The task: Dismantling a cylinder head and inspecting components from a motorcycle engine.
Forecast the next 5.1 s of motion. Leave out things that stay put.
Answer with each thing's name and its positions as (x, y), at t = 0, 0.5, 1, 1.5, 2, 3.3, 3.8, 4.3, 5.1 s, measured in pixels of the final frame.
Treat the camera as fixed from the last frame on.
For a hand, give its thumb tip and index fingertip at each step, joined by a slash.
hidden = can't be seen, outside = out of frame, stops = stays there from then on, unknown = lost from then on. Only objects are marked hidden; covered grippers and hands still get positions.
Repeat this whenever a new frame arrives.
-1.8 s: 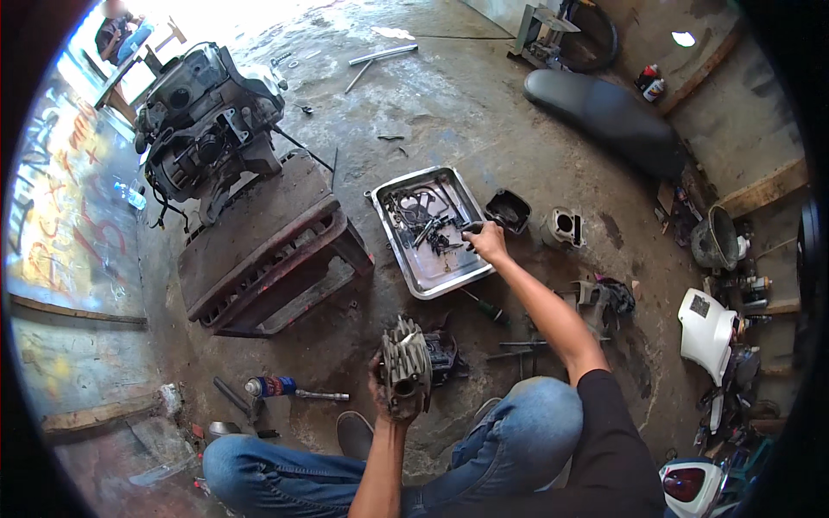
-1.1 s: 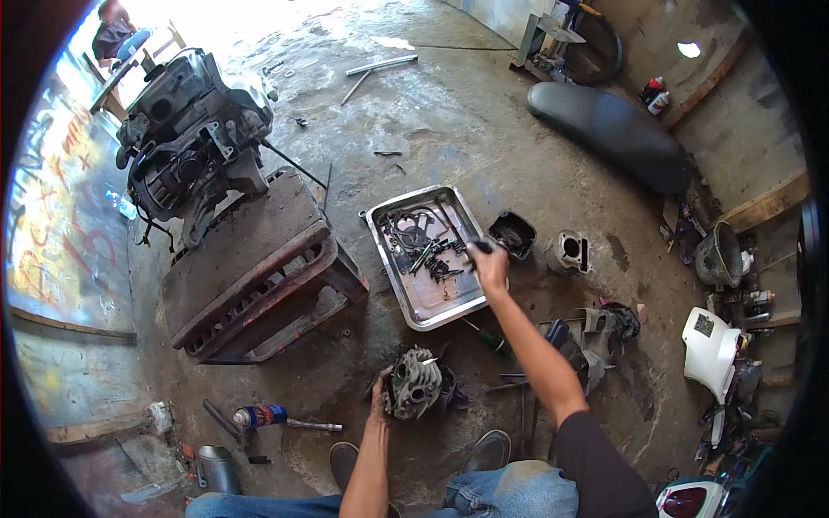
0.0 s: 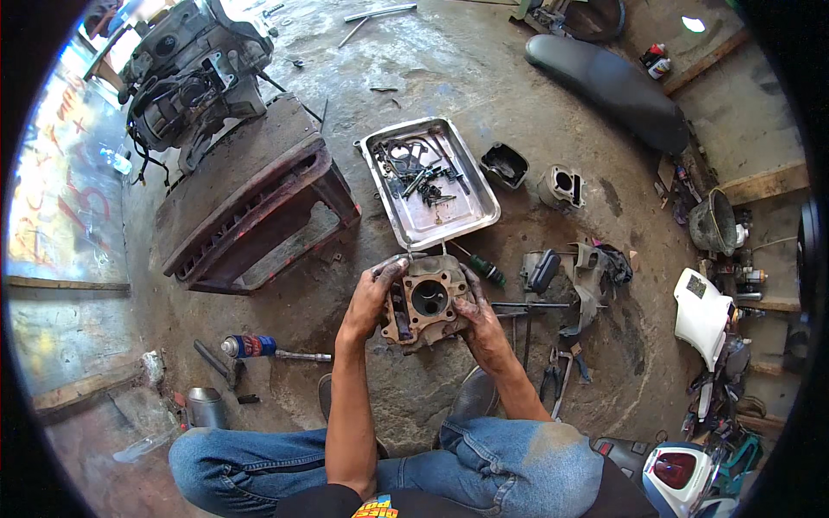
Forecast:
finned metal cylinder head: (425, 302) (423, 300) (414, 302) (411, 294) (406, 296) (383, 283) (383, 283) hidden hidden
short dark socket: (468, 287) (464, 294) (437, 305) (422, 300) (423, 297) (535, 505) outside outside outside
left hand: (397, 263)/(410, 269) (396, 274)/(407, 275) (406, 279)/(406, 277) (390, 280)/(403, 283) (392, 276)/(399, 277) (361, 225)/(372, 206) (515, 210)/(493, 169) (734, 352)/(731, 329) outside
right hand: (459, 300)/(456, 268) (445, 296)/(448, 275) (430, 310)/(438, 291) (423, 316)/(426, 301) (423, 312)/(427, 300) (522, 502)/(529, 494) outside outside outside

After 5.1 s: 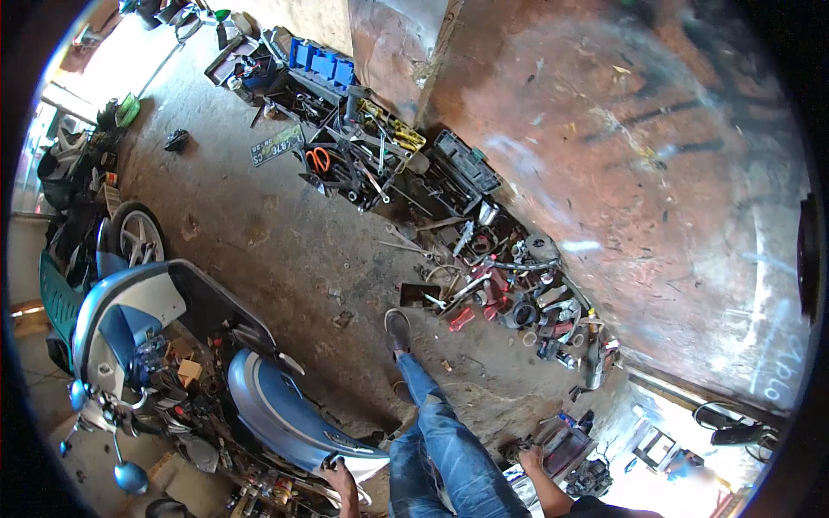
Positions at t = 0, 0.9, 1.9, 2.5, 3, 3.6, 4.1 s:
short dark socket: (523, 447) (486, 386) (464, 319) hidden hidden hidden hidden
left hand: (339, 462)/(337, 458) (300, 361)/(298, 358) (317, 280)/(317, 275) (323, 273)/(331, 276) (342, 270)/(347, 274) (344, 261)/(349, 267) (335, 244)/(344, 248)
right hand: (521, 451)/(526, 446) (476, 393)/(481, 387) (454, 324)/(459, 319) (373, 214)/(387, 195) (332, 212)/(332, 192) (325, 200)/(333, 181) (316, 127)/(323, 133)

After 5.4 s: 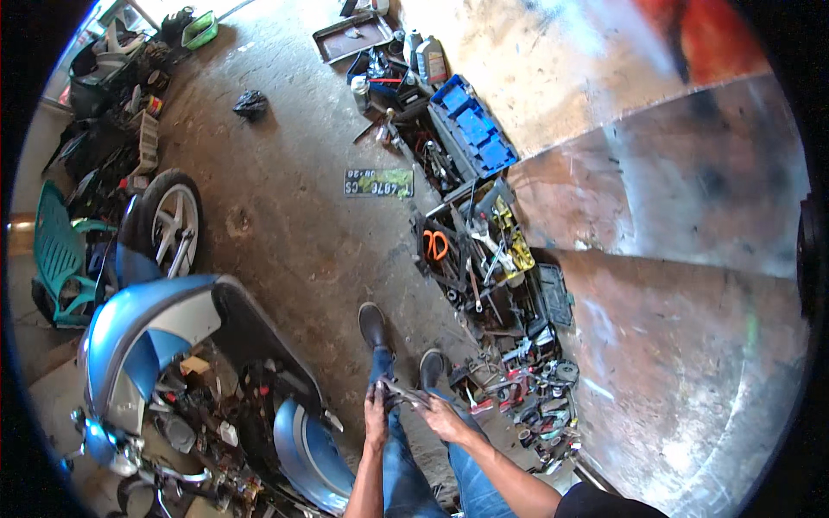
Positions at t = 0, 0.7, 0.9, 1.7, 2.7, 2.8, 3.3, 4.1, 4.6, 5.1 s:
long tubular spark plug wrench: (407, 392) (415, 481) (402, 501) outside outside outside outside (446, 505) (443, 497) (443, 505)
left hand: (379, 387)/(386, 380) (382, 482)/(393, 469) (376, 507)/(383, 494) outside outside outside outside (461, 509)/(460, 506) (454, 505)/(455, 504) (449, 505)/(449, 504)
right hand: (416, 403)/(411, 395) (442, 489)/(433, 484) (426, 505)/(428, 503) (499, 516)/(496, 515) outside outside outside (439, 512)/(435, 508) (439, 503)/(434, 497) (439, 507)/(439, 501)

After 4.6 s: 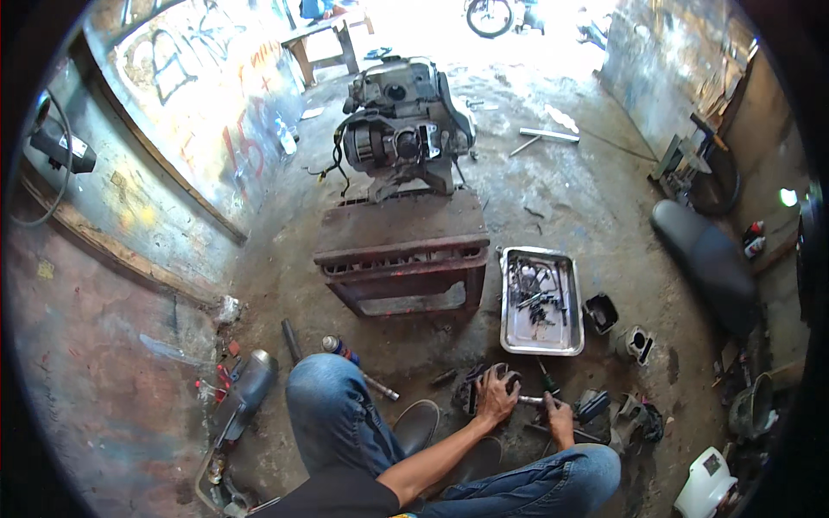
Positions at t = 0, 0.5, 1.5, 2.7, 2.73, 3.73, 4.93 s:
long tubular spark plug wrench: (530, 400) (541, 396) (533, 382) (542, 381) stops
green-handled screwdriver: (548, 379) (548, 379) (542, 413) (551, 424) stops
left hand: (518, 385)/(514, 374) (530, 405)/(528, 392) (525, 395)/(531, 376) (545, 390)/(548, 376) (545, 389)/(547, 375) (542, 388)/(535, 378) (538, 392)/(538, 373)
right hand: (546, 396)/(546, 405) (554, 393)/(543, 398) (542, 435)/(554, 435) (550, 486)/(563, 469) (551, 485)/(564, 468) (559, 495)/(565, 483) (583, 476)/(579, 465)

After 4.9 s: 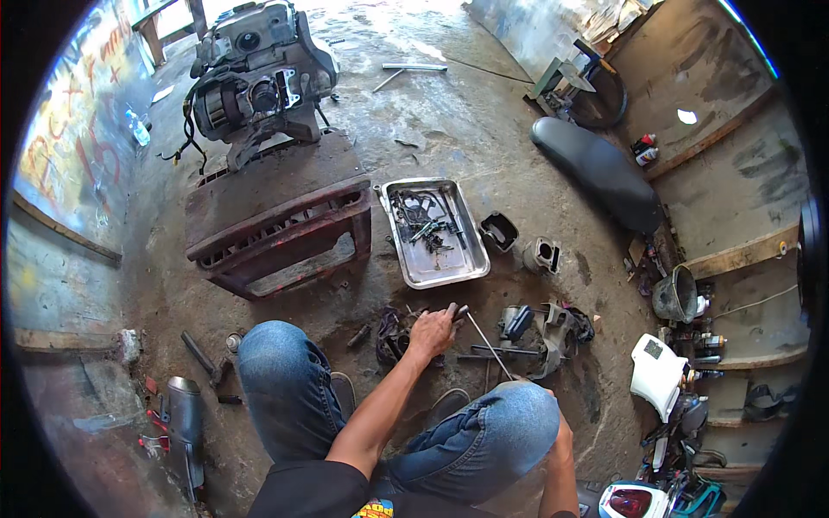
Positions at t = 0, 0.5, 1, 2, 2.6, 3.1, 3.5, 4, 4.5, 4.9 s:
green-handled screwdriver: (494, 352) (498, 352) (506, 346) (498, 343) (499, 345) (496, 350) (499, 349) (512, 343) (506, 347) (503, 348)
right hand: (543, 395)/(532, 385) (540, 399)/(530, 384) (528, 396)/(531, 373) (531, 402)/(530, 376) (530, 405)/(530, 385) (531, 407)/(530, 387) (530, 399)/(531, 372) (535, 370)/(538, 354) (536, 386)/(549, 384) (533, 383)/(534, 374)

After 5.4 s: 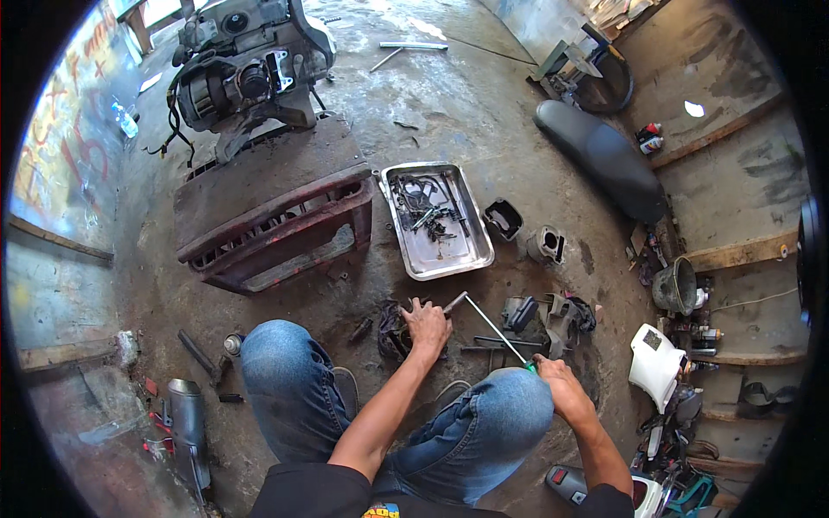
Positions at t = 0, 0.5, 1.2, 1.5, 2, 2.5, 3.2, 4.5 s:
long tubular spark plug wrench: (453, 303) (455, 308) (451, 317) (451, 320) (453, 316) (455, 309) stops
green-handled screwdriver: (504, 339) (510, 339) (494, 348) (486, 353) (489, 346) (496, 345) (522, 335) (510, 315)
left hand: (447, 322)/(436, 316) (450, 325)/(439, 318) (446, 332)/(438, 323) (445, 334)/(439, 323) (446, 327)/(439, 318) (456, 323)/(447, 312) (462, 318)/(451, 303) (456, 317)/(444, 301)
right hand: (532, 378)/(537, 358) (535, 378)/(548, 371) (535, 408)/(535, 392) (520, 414)/(524, 396) (511, 406)/(516, 386) (520, 396)/(527, 372) (552, 361)/(553, 344) (537, 320)/(545, 305)

